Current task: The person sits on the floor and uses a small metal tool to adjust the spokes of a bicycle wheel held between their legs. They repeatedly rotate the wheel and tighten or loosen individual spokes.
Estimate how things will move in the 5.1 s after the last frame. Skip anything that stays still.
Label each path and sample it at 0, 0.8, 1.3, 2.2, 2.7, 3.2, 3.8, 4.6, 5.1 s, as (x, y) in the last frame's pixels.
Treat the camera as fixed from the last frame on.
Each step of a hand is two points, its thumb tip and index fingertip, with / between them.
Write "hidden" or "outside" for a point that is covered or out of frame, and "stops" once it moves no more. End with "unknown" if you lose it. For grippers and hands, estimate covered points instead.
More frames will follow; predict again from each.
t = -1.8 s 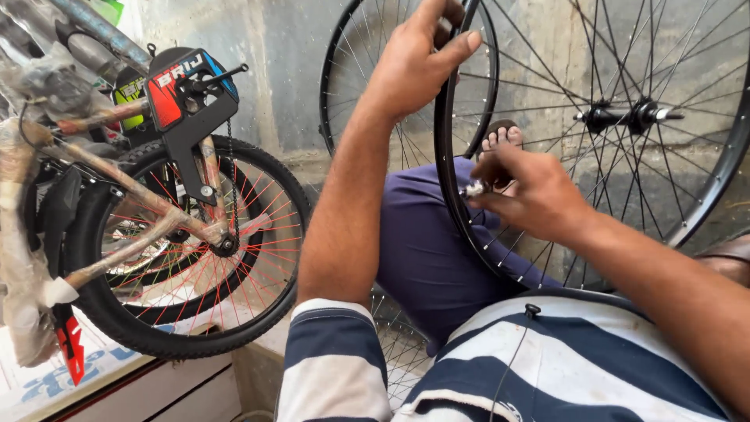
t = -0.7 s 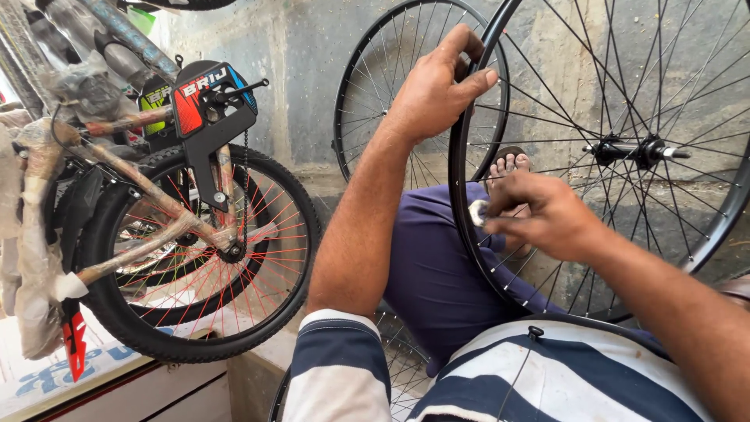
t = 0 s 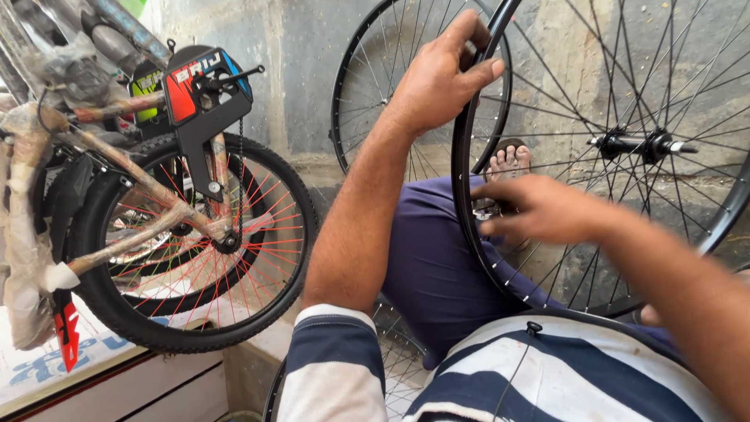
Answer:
small round metal spoke wrench: (484, 209) (487, 209) (493, 232) (487, 208) (487, 214) (488, 202) (493, 195) (490, 206) (492, 209)
left hand: (503, 61)/(485, 42) (507, 64)/(486, 46) (513, 59)/outside (498, 55)/(488, 26) (495, 60)/(488, 28) (498, 56)/(490, 27) (505, 52)/(497, 23) (498, 64)/(493, 29) (500, 65)/(493, 30)
right hand: (477, 236)/(465, 205) (479, 228)/(460, 201) (497, 244)/(486, 220) (498, 217)/(494, 190) (479, 233)/(468, 203) (490, 215)/(489, 189) (503, 209)/(492, 187) (492, 229)/(483, 201) (499, 211)/(490, 183)

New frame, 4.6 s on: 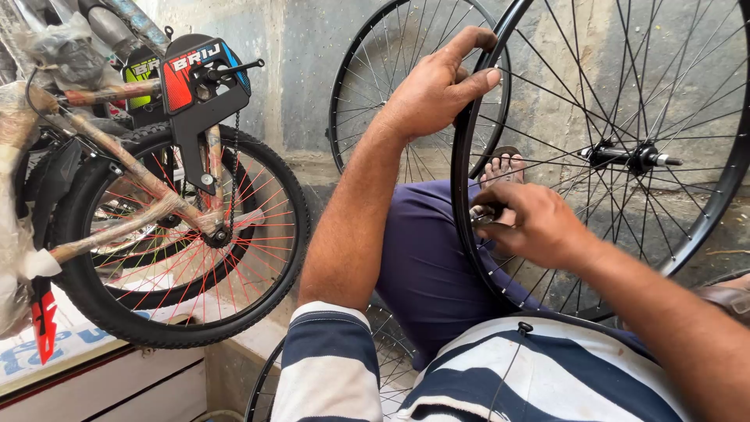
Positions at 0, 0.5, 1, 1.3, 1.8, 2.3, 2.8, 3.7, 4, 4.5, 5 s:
small round metal spoke wrench: (482, 213) (483, 217) (484, 217) (481, 216) (512, 205) (465, 206) (472, 213) (473, 215) (473, 210) (488, 266) (469, 213)
left hand: (497, 77)/(493, 43) (498, 78)/(493, 43) (500, 74)/(495, 41) (525, 23)/outside (476, 100)/(491, 29) (476, 100)/(482, 41) (491, 74)/(486, 39) (490, 81)/(485, 47) (489, 74)/(482, 47) (502, 67)/(499, 12) (494, 76)/(495, 30)
right hand: (482, 236)/(475, 208) (490, 218)/(483, 191) (490, 223)/(484, 201) (487, 232)/(489, 215) (515, 227)/(516, 210) (476, 210)/(470, 199) (466, 235)/(465, 214) (477, 226)/(480, 199) (473, 225)/(462, 200) (493, 275)/(487, 260) (476, 216)/(474, 206)

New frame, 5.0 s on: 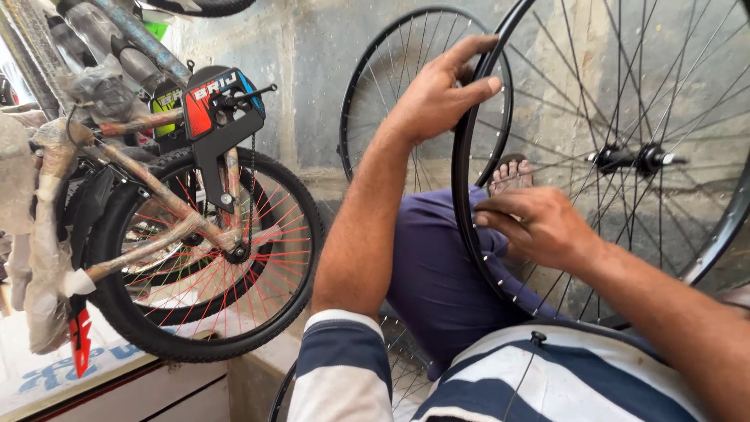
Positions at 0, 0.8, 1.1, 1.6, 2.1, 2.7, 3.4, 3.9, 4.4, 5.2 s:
small round metal spoke wrench: (480, 220) (496, 217) (497, 212) (496, 221) (494, 226) (493, 225) (497, 236) (483, 224) (487, 228) (483, 232)
left hand: (496, 85)/(495, 42) (500, 60)/(504, 38) (504, 56)/(510, 34) (501, 69)/(506, 50) (507, 62)/(510, 36) (503, 67)/(498, 68) (520, 63)/outside (485, 135)/(481, 56) (486, 92)/(485, 65) (486, 95)/(485, 67)
right hand: (487, 223)/(485, 214) (495, 226)/(486, 194) (504, 223)/(499, 189) (497, 235)/(485, 207) (490, 238)/(480, 206) (499, 240)/(504, 220) (500, 248)/(496, 228) (490, 227)/(485, 217) (485, 241)/(479, 210) (491, 235)/(478, 210)

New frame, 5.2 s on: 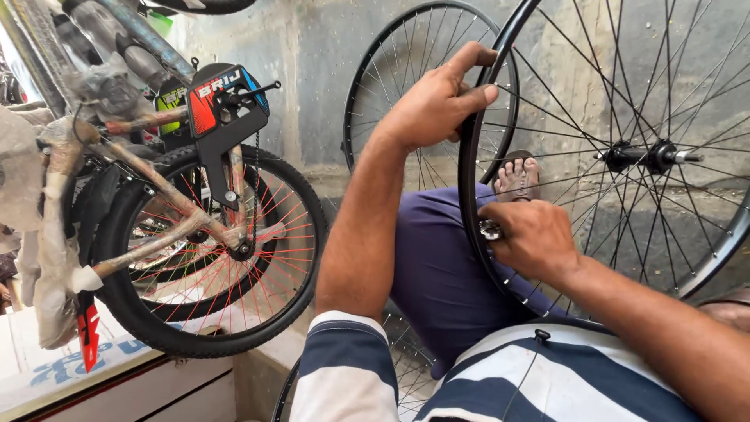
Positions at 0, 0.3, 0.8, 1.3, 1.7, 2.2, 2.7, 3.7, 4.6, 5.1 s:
black spoked bicycle wheel: (637, 156) (635, 158) (637, 154) (637, 150) (728, 108) (718, 145) (615, 136) (577, 142) (580, 148) (581, 147)
small round metal spoke wrench: (490, 230) (489, 227) (492, 227) (489, 213) outside outside (550, 166) (453, 195) (456, 210) (452, 214)
left hand: (494, 92)/(493, 62) (494, 94)/(491, 63) (496, 90)/(493, 62) (484, 63)/(491, 59) (725, 7)/outside (718, 23)/outside (513, 121)/(502, 22) (454, 56)/(441, 12) (455, 62)/(445, 24) (460, 62)/(437, 14)
right hand: (498, 233)/(484, 208) (493, 236)/(486, 213) (499, 228)/(490, 201) (489, 221)/(484, 211) outside outside (555, 189)/(560, 164) (455, 220)/(459, 201) (457, 212)/(452, 182) (450, 213)/(452, 205)

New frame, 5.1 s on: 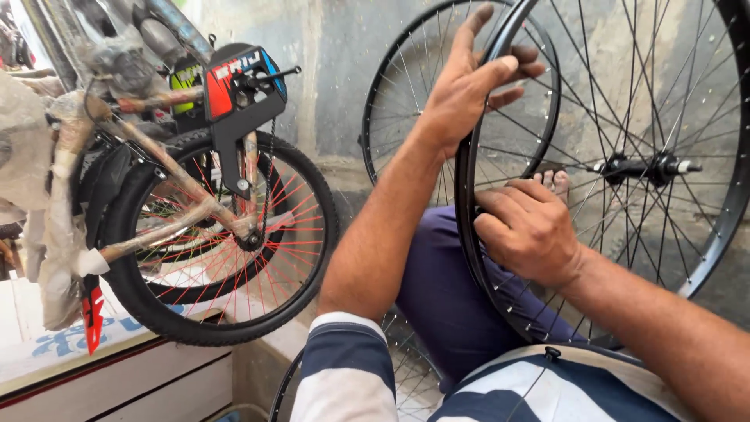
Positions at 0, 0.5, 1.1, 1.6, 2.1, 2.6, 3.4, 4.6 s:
black spoked bicycle wheel: (633, 168) (626, 175) (634, 169) (629, 167) (636, 167) (653, 172) (657, 173) (659, 172)
small round metal spoke wrench: (483, 227) (480, 232) (485, 222) (477, 219) (494, 271) (499, 241) (490, 249) (492, 252)
left hand: (508, 64)/(486, 8) (486, 86)/(485, 99) (507, 65)/(483, 3) (497, 55)/(482, 10) (500, 45)/(506, 21) (484, 57)/(491, 86) (511, 45)/(495, 85) (514, 50)/(497, 80)
right hand: (481, 225)/(485, 218) (483, 244)/(483, 220) (479, 243)/(463, 206) (475, 230)/(479, 206) (502, 287)/(498, 268) (503, 265)/(505, 245) (495, 260)/(487, 232) (505, 254)/(492, 224)

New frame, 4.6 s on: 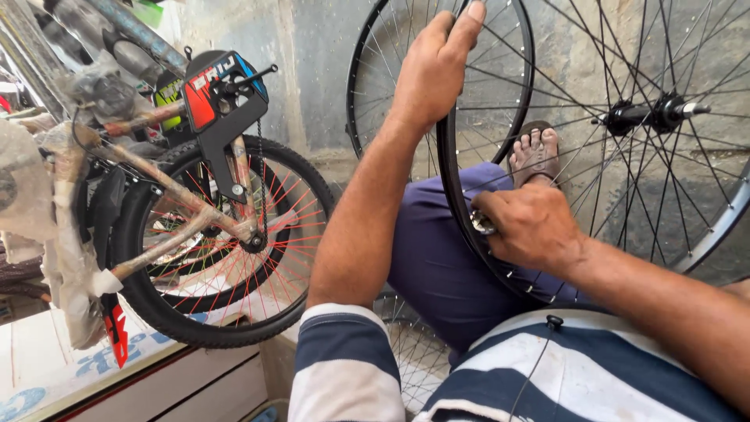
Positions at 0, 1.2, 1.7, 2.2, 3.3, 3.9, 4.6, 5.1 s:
small round metal spoke wrench: (483, 222) (487, 211) (513, 212) (488, 198) (482, 201) stops
left hand: (472, 10)/(464, 45) outside outside/(491, 28) (465, 2)/(488, 31) outside/(492, 30) outside/(490, 31) outside/(493, 30) outside/(492, 32)
right hand: (496, 222)/(480, 194) (492, 223)/(488, 194) (529, 236)/(521, 215) (502, 210)/(493, 193) (481, 224)/(471, 190) (489, 218)/(479, 185) (489, 222)/(479, 187) (487, 222)/(491, 208)

